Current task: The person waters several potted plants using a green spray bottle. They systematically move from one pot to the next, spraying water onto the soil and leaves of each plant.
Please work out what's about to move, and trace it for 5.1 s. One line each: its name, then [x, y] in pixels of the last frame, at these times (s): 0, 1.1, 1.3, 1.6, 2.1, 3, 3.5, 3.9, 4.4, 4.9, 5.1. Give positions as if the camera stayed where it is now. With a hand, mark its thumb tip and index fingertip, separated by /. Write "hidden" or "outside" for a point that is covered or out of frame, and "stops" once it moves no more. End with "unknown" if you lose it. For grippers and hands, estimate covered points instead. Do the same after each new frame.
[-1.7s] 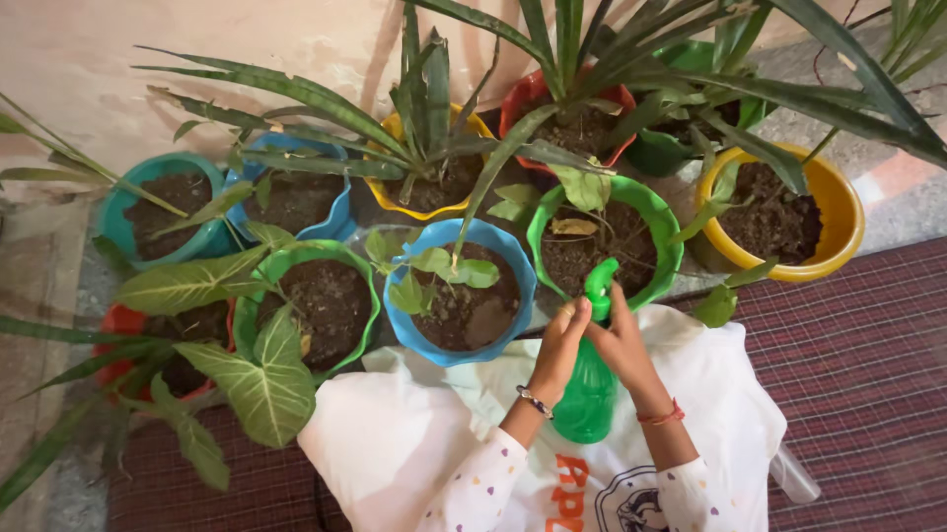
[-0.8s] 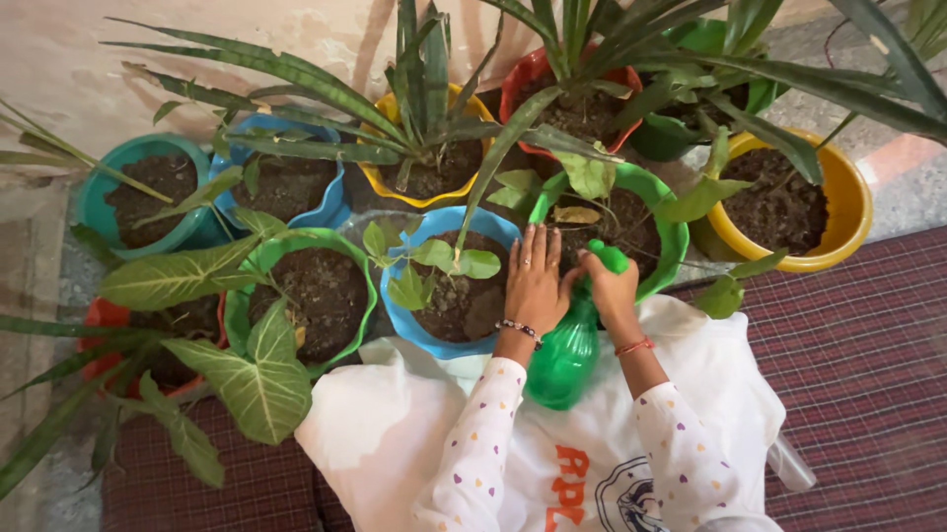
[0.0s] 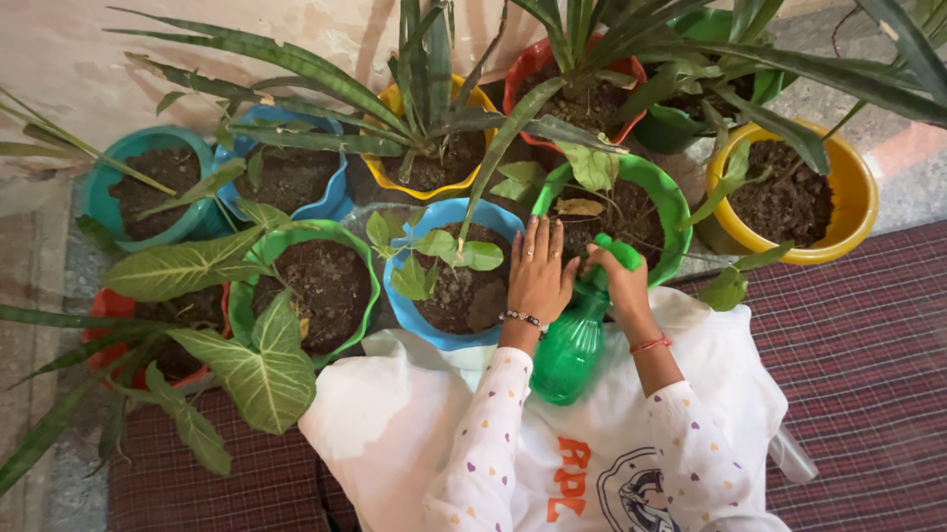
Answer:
green spray bottle: [573, 338] [604, 326] [606, 326] [595, 323] [574, 332] [580, 330] [581, 327] [584, 325] [552, 367] [523, 381] [520, 379]
left hand: [575, 260]/[556, 221] [574, 260]/[557, 223] [575, 261]/[558, 225] [575, 260]/[557, 225] [573, 259]/[557, 223] [577, 259]/[558, 223] [577, 260]/[559, 224] [577, 286]/[564, 244] [472, 305]/[470, 303] [432, 296]/[390, 289] [437, 298]/[396, 289]
right hand: [595, 249]/[592, 256] [656, 236]/[651, 242] [655, 238]/[653, 238] [626, 234]/[619, 245] [594, 245]/[588, 250] [610, 250]/[606, 260] [614, 249]/[610, 263] [618, 250]/[612, 257] [544, 294]/[534, 291] [482, 316]/[481, 307] [473, 319]/[477, 312]

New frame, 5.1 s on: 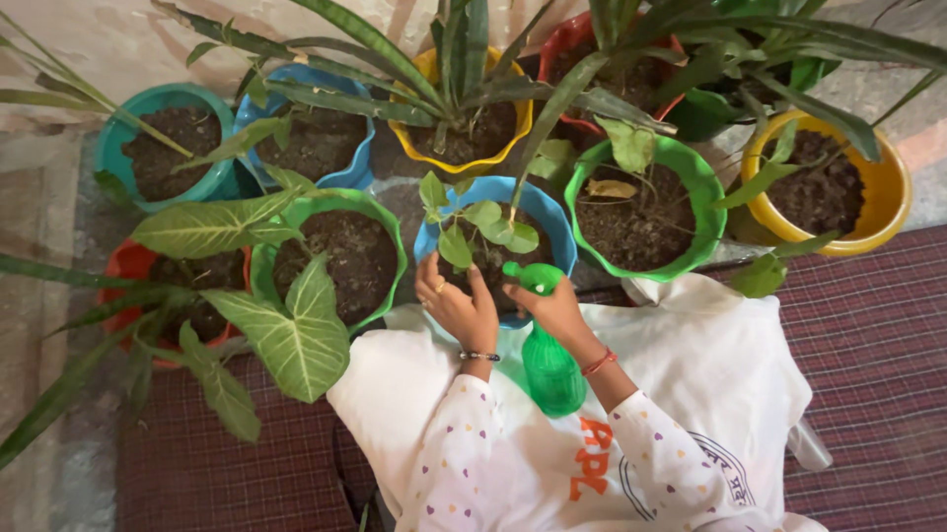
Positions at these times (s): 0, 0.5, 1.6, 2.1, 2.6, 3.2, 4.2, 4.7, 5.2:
green spray bottle: [549, 352] [542, 353] [568, 335] [580, 272] [571, 274] [591, 303] [561, 333] [554, 350] [575, 315]
left hand: [474, 264]/[434, 253] [468, 268]/[437, 251] [470, 267]/[442, 253] [471, 269]/[443, 253] [473, 268]/[449, 253] [471, 268]/[448, 251] [450, 271]/[432, 263] stops
right hand: [506, 289]/[510, 283] [496, 290]/[506, 291] [541, 258]/[552, 253] [514, 226]/[516, 214] [505, 226]/[511, 216] [520, 244]/[534, 235] [474, 282]/[488, 262] [482, 300]/[487, 288] [529, 251]/[537, 240]

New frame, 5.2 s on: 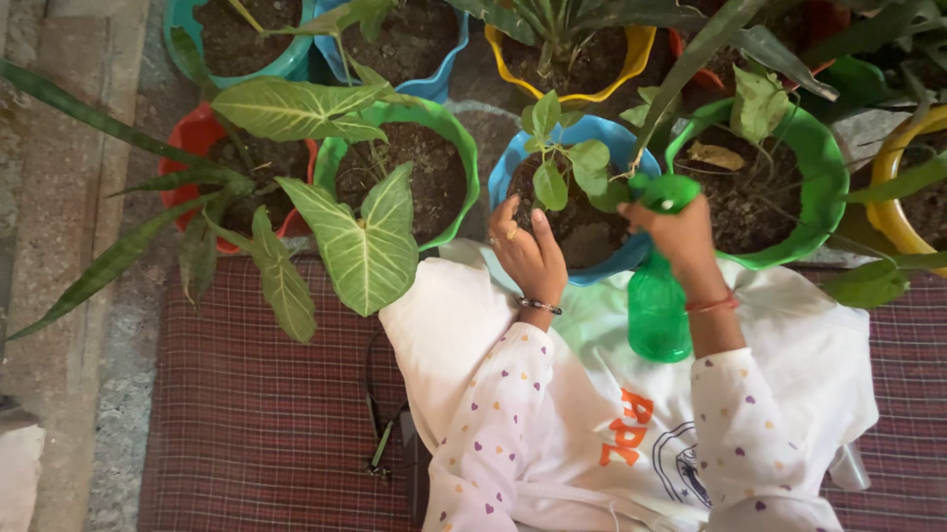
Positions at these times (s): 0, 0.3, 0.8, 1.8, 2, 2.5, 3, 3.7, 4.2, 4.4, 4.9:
green spray bottle: [657, 288] [683, 257] [714, 129] [743, 136] [786, 165] [782, 267] [771, 318] [889, 257] [898, 266] [904, 282] [914, 306]
left hand: [539, 212]/[516, 198] [546, 211]/[524, 192] [537, 212]/[525, 189] [544, 170]/[539, 144] [545, 172]/[541, 148] [546, 166]/[540, 146] [552, 217]/[531, 179] [724, 212]/[720, 157] [720, 208]/[726, 150] stops
right hand: [622, 209]/[632, 199] [630, 188]/[641, 172] [594, 139]/[574, 119] [600, 155]/[612, 134] [635, 167]/[651, 142] [636, 257]/[639, 229] [625, 284]/[624, 258] [753, 184]/[778, 170] [748, 193]/[770, 181] [756, 219]/[781, 201] [764, 244]/[791, 217]

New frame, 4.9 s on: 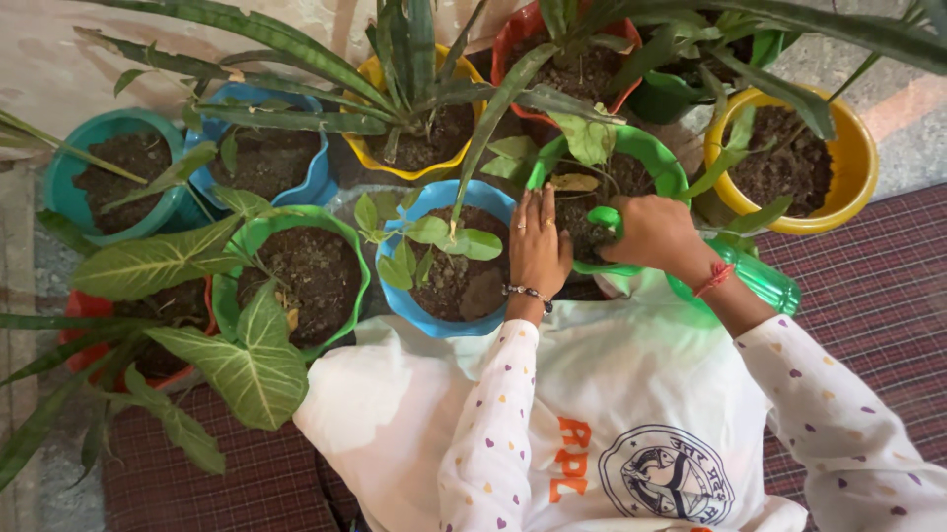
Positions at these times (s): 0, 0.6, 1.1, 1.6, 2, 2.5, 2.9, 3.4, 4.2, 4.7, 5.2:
green spray bottle: [729, 269] [756, 272] [764, 253] [755, 228] [822, 251] [791, 271] [785, 161] [710, 94] [707, 99] [639, 127] [688, 134]
left hand: [563, 235]/[546, 184] [565, 235]/[546, 185] [566, 236]/[547, 186] [562, 235]/[544, 186] [561, 234]/[542, 184] [562, 233]/[544, 184] [546, 186]/[535, 163] [535, 164]/[531, 143] [547, 178]/[534, 156] [545, 180]/[532, 151] [540, 173]/[533, 145]
right hand: [604, 253]/[618, 224] [624, 252]/[646, 230] [649, 213]/[668, 206] [635, 188]/[663, 179] [674, 215]/[703, 204] [643, 260]/[660, 241] [633, 160]/[646, 138] [568, 85]/[583, 64] [580, 143]/[577, 131] [521, 139]/[546, 123] [552, 136]/[565, 105]

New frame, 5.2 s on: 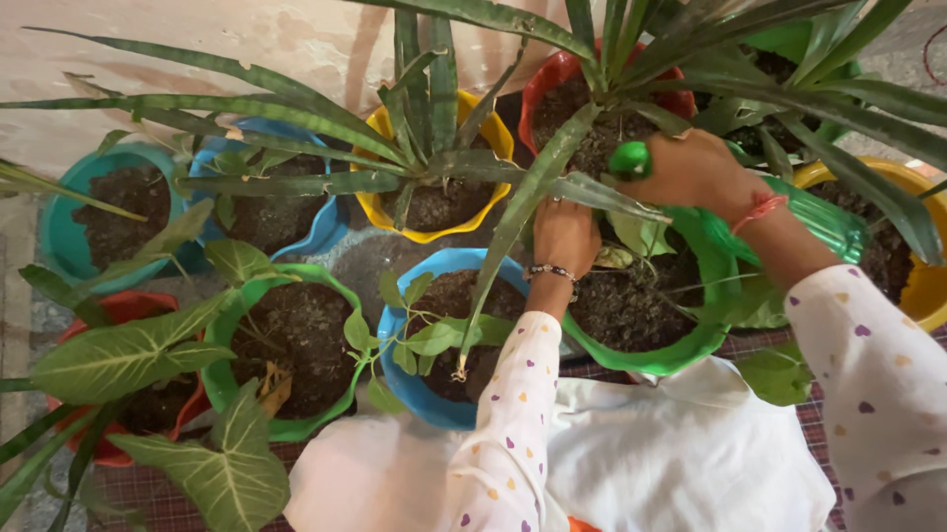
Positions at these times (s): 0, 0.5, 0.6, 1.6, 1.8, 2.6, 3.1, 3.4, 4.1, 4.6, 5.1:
green spray bottle: [787, 216] [825, 209] [772, 220] [788, 244] [829, 257] [845, 204] [816, 193] [861, 200] [886, 226] [808, 250] [828, 197]
left hand: [588, 219]/[585, 186] [582, 211]/[581, 180] [583, 213]/[581, 181] [584, 225]/[583, 191] [584, 224]/[584, 187] [579, 216]/[577, 173] [581, 210]/[577, 173] [582, 210]/[579, 172] [584, 209]/[581, 173] [579, 214]/[580, 177] [696, 102]/[696, 91]
right hand: [611, 190]/[631, 148] [651, 135]/[689, 84] [656, 122]/[688, 73] [668, 179]/[701, 164] [690, 197]/[730, 174] [781, 103]/[821, 104] [759, 67]/[775, 58] [774, 120]/[781, 131] [753, 196]/[777, 170] [745, 149]/[773, 138] [803, 76]/[801, 74]

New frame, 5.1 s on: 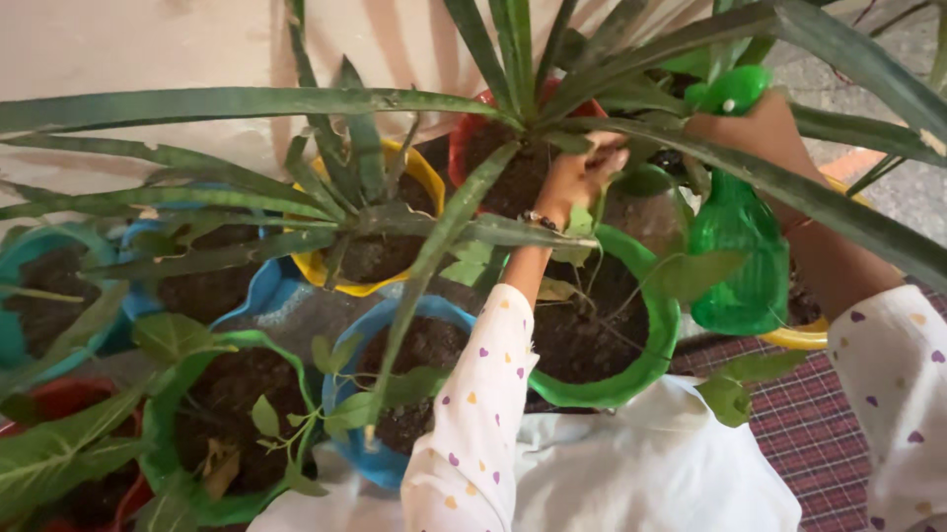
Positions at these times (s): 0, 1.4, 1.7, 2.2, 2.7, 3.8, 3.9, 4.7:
green spray bottle: [735, 233] [725, 244] [773, 278] [828, 381] [799, 354] [817, 379] [818, 381] [834, 392]
left hand: [617, 149]/[618, 138] [728, 205]/[698, 142] [745, 244]/[710, 185] [893, 369]/[831, 238] [837, 278]/[802, 242] [859, 300]/[816, 266] [856, 299]/[813, 266] [882, 325]/[837, 279]
right hand: [693, 127]/[692, 125] [700, 118]/[715, 105] [721, 157]/[728, 139] [831, 236]/[817, 239] [857, 265]/[826, 248] [870, 277]/[846, 265] [869, 275]/[845, 268] [896, 303]/[865, 278]

